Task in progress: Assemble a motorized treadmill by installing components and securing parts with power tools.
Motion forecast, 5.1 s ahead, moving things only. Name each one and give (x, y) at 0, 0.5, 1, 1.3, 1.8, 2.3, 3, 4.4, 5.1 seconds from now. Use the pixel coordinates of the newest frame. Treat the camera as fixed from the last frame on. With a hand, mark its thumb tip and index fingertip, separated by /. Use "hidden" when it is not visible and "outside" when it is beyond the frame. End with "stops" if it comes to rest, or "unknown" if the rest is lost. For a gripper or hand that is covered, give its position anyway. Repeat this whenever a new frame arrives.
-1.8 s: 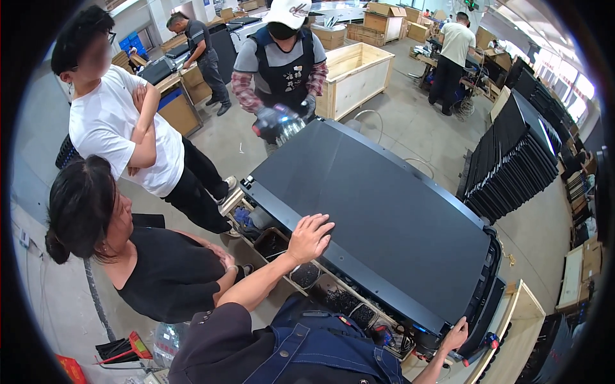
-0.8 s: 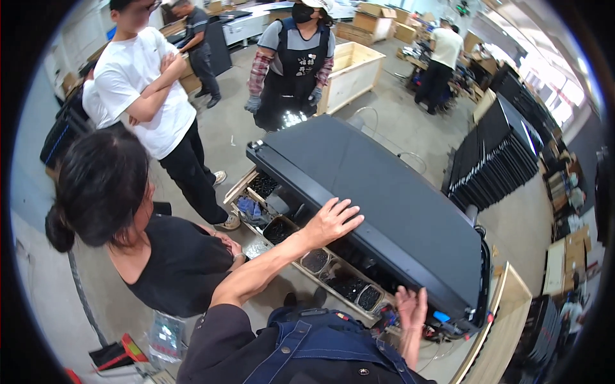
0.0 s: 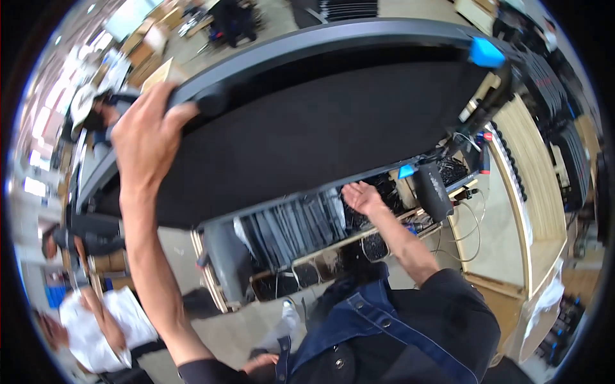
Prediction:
black treadmill deck: (307, 130) (328, 174) (339, 212) (324, 209) (326, 187) (326, 171) (323, 177) stops
blue and red cordless drill: (403, 244) (403, 244) (403, 244) (403, 244) (403, 244) (403, 244) (403, 233) (430, 231) (433, 226)
small black L-shaped bracket: hidden hidden hidden hidden hidden (365, 177) (374, 159) stops
left hand: (194, 99)/(175, 87) (258, 84)/(244, 99) (274, 130)/(269, 119) (269, 229)/(261, 215) (275, 230)/(266, 218) (277, 225)/(267, 214) (345, 263)/(340, 258) (373, 252)/(370, 246) (382, 237)/(381, 234)
right hand: (361, 180)/(348, 182) (389, 208)/(375, 202) (374, 225)/(364, 229) (360, 246)/(353, 251) (356, 240)/(355, 236) (382, 226)/(385, 197) (400, 244)/(416, 226) (435, 248)/(428, 236) (437, 245)/(428, 231)

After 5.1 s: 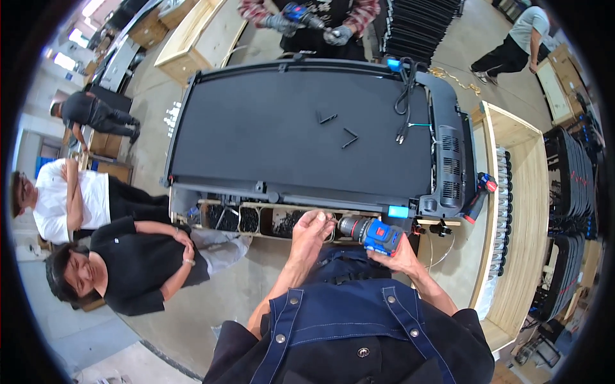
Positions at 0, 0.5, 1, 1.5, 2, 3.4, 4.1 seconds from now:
blue and red cordless drill: (377, 234) (403, 224) (426, 232) (425, 236) (426, 232) (397, 210) (395, 200)
small black L-shaped bracket: (352, 138) (352, 138) (363, 164) (357, 194) (372, 196) stops
left hand: (321, 214)/(323, 212) (333, 150)/(332, 148) (358, 160)/(356, 157) (358, 194)/(350, 195) (370, 192)/(374, 184) (375, 191)/(375, 187) (346, 236)/(343, 232)
right hand: (370, 255)/(370, 237) (387, 241)/(390, 225) (406, 244)/(410, 229) (407, 248)/(413, 232) (415, 249)/(420, 234) (413, 224)/(414, 211) (418, 213)/(410, 199)

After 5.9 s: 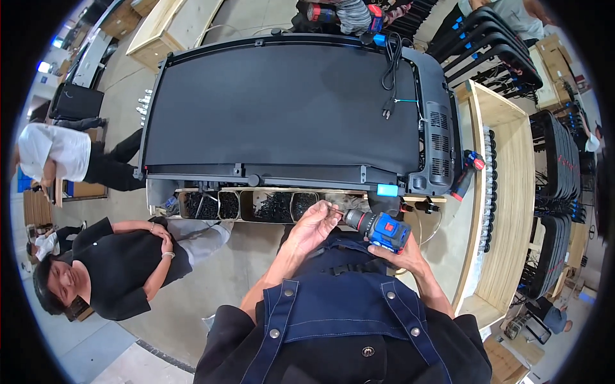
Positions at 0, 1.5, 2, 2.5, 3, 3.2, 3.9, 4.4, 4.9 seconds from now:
black treadmill deck: (293, 115) (293, 115) (293, 115) (293, 115) (295, 98) (291, 97) (265, 91) (202, 75) (211, 105)
blue and red cordless drill: (382, 229) (400, 191) (388, 203) (346, 214) (346, 209) hidden hidden hidden hidden
left hand: (322, 204)/(328, 205) (370, 200)/(380, 206) (328, 202)/(333, 203) (273, 235)/(277, 233) (235, 184)/(227, 172) (238, 175)/(234, 172) (224, 184)/(201, 170) (150, 135)/(116, 111) (74, 243)/(54, 213)
right hand: (370, 250)/(376, 231) (410, 205)/(410, 192) (402, 215)/(394, 196) (347, 229)/(357, 209) (330, 213)/(333, 206) (316, 179)/(311, 181) (295, 137)/(285, 140) (254, 141)/(249, 149) (265, 81)/(258, 90)

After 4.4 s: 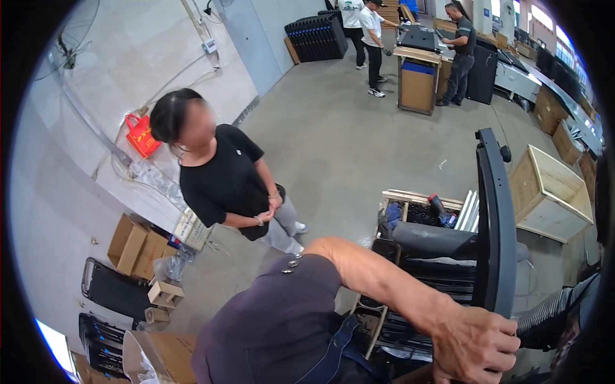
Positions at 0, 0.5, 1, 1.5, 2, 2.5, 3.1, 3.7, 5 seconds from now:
black treadmill deck: (498, 259) (465, 260) (447, 206) (406, 150) (418, 122) (390, 106) (395, 97) (401, 76) hidden
left hand: outside/(484, 364) (406, 354)/(453, 295) (306, 105)/(326, 73) (296, 42)/(322, 33) (372, 61)/(378, 65) (363, 64)/(367, 66) (360, 71)/(367, 72) (374, 69)/(377, 70) (377, 119)/(376, 122)
right hand: (424, 321)/(419, 317) (472, 339)/(466, 336) (466, 261)/(456, 260) (425, 169)/(415, 169) (429, 127)/(421, 127) (433, 104)/(427, 106) (426, 108)/(424, 110) (428, 102)/(427, 105) (327, 155)/(328, 156)

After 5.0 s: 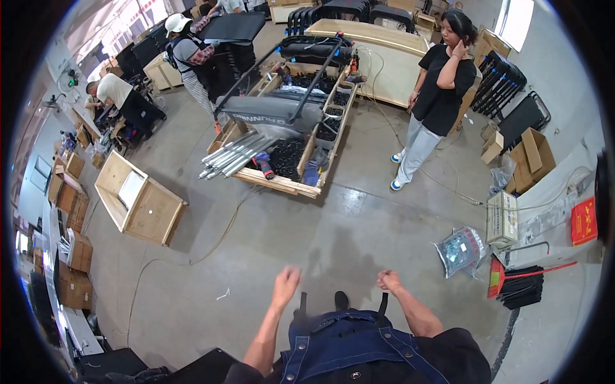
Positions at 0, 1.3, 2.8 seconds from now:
running board with belt: (231, 27) (231, 27) (292, 41)
left hand: (296, 272)/(298, 275) (341, 152)/(343, 160) (280, 40)/(281, 48)
right hand: (377, 275)/(376, 277) (321, 119)/(317, 114) (335, 55)/(327, 57)

